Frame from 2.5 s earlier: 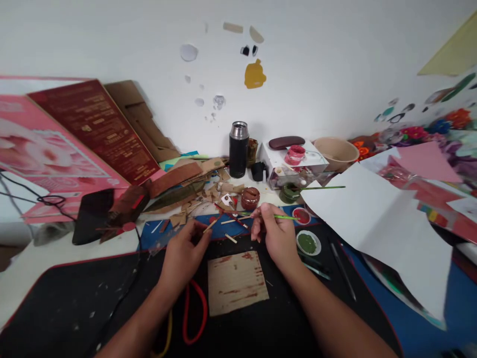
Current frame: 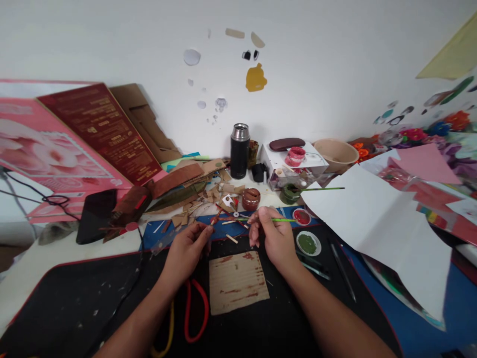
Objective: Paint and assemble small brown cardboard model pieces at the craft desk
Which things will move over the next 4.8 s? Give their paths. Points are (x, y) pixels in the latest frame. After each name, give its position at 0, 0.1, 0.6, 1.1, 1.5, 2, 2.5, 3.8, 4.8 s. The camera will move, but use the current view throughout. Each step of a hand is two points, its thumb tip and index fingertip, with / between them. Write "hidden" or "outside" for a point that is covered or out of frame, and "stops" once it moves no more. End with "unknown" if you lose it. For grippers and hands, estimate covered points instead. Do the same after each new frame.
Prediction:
right hand: (261, 205)/(250, 222) (258, 206)/(249, 223) (263, 202)/(252, 219) (266, 200)/(256, 215) (266, 201)/(255, 217) (268, 201)/(257, 215) (262, 205)/(251, 221) stops

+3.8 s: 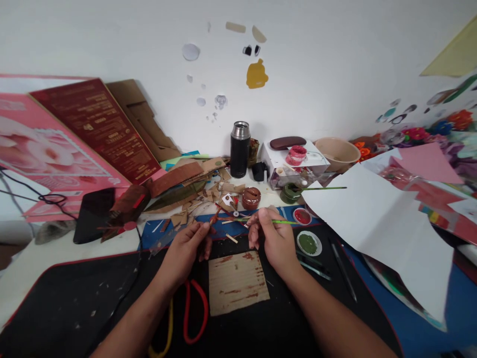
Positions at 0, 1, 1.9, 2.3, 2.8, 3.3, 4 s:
left hand: (213, 221)/(211, 237) (221, 227)/(212, 240) (218, 230)/(213, 238) stops
right hand: (261, 206)/(250, 223) (263, 204)/(250, 223) (258, 207)/(248, 224) (257, 208)/(247, 226) (261, 205)/(250, 223) (264, 202)/(253, 218) (269, 200)/(257, 217)

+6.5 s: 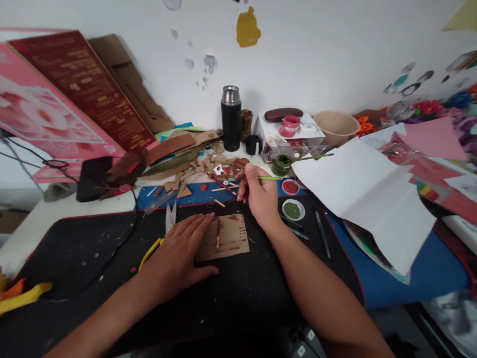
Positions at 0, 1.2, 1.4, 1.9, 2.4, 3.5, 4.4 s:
green-handled paintbrush: (259, 178) (255, 179) (256, 179) (254, 180) stops
small brown-painted stick: (218, 234) (218, 234) (218, 234) (217, 223) (218, 218) (219, 214) (217, 206)
paint-stained cardboard square: (222, 237) (223, 226) stops
left hand: (213, 263)/(214, 214) (208, 212)/(217, 207) (211, 216)/(217, 207) (217, 233)/(216, 207) (219, 229)/(213, 207) (209, 211)/(214, 209) (207, 214)/(207, 213)
right hand: (247, 161)/(239, 179) (243, 165)/(234, 181) (244, 165)/(235, 181) (242, 166)/(234, 182) (241, 167)/(232, 183) stops

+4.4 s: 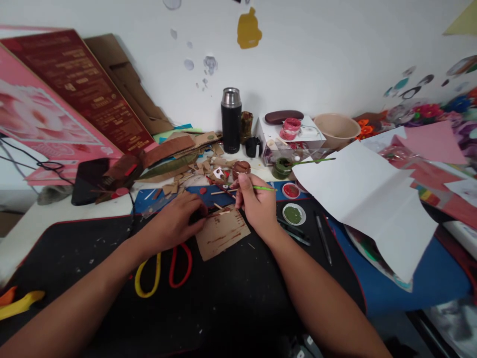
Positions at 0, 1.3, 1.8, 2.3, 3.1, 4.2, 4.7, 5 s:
green-handled paintbrush: (253, 187) (251, 192) (250, 192) (248, 194) (243, 196) (249, 191) (250, 190) (246, 193)
small brown-painted stick: (216, 214) (189, 193) (193, 192) (193, 192) (192, 192) (192, 191) (191, 196) (190, 196)
left hand: (206, 218)/(205, 217) (185, 200)/(185, 200) (188, 201)/(188, 202) (184, 201)/(183, 200) (184, 197)/(182, 196) (181, 197)/(182, 195) (181, 201)/(180, 201) (179, 201)/(179, 203)
right hand: (239, 173)/(232, 189) (238, 179)/(228, 193) (236, 180)/(226, 194) (233, 182)/(224, 196) (227, 185)/(221, 200) (235, 179)/(227, 196) (236, 177)/(228, 194) (231, 181)/(225, 197)

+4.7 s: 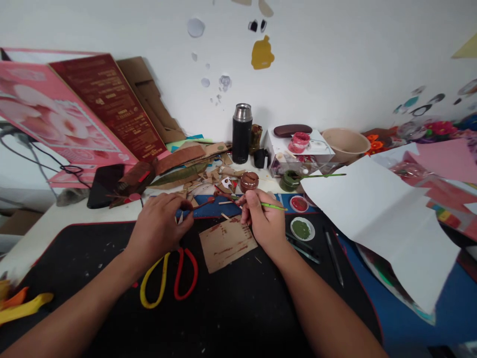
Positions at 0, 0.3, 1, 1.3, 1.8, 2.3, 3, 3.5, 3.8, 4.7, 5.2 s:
green-handled paintbrush: (261, 204) (257, 206) (257, 208) (261, 204) (256, 207) (259, 206) (252, 210) (254, 208) (259, 207) (258, 207) (255, 209)
left hand: (191, 210)/(190, 209) (190, 210)/(189, 212) (193, 207)/(191, 210) (193, 204)/(190, 208) (194, 201)/(192, 206) (194, 203)/(191, 207) (194, 203)/(191, 207) (191, 202)/(189, 208) (191, 201)/(189, 208) (193, 204)/(190, 208) (194, 206)/(191, 210)
right hand: (248, 191)/(239, 206) (243, 194)/(235, 209) (243, 197)/(233, 211) (248, 190)/(239, 206) (242, 196)/(233, 211) (245, 194)/(236, 209) (238, 200)/(230, 214) (240, 197)/(233, 211) (244, 195)/(235, 210) (244, 196)/(234, 210) (241, 199)/(232, 214)

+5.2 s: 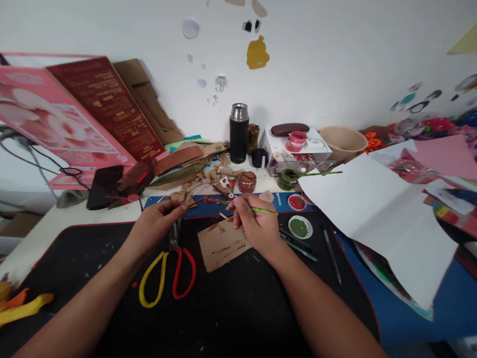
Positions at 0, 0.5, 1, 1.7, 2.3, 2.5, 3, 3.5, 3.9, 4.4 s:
green-handled paintbrush: (250, 208) (255, 203) (257, 202) (262, 198) (259, 200) (261, 199) (263, 199) (261, 200) (263, 200) (258, 203)
small brown-painted stick: (197, 202) (197, 204) (198, 205) (198, 217) (212, 227) (214, 228) (218, 229) (221, 228) (211, 220) (198, 212)
left hand: (191, 205)/(188, 210) (190, 208)/(188, 211) (187, 209)/(185, 211) (185, 218)/(182, 218) (202, 232)/(201, 232) (218, 228)/(220, 228) (208, 240)/(207, 232) (211, 237)/(211, 236) (202, 226)/(200, 228) (190, 221)/(187, 223)
right hand: (236, 198)/(228, 213) (242, 190)/(234, 205) (244, 188)/(236, 204) (250, 184)/(240, 200) (246, 187)/(237, 203) (248, 187)/(240, 202) (250, 185)/(241, 201) (247, 187)/(239, 203) (249, 185)/(240, 201) (245, 188)/(235, 206)

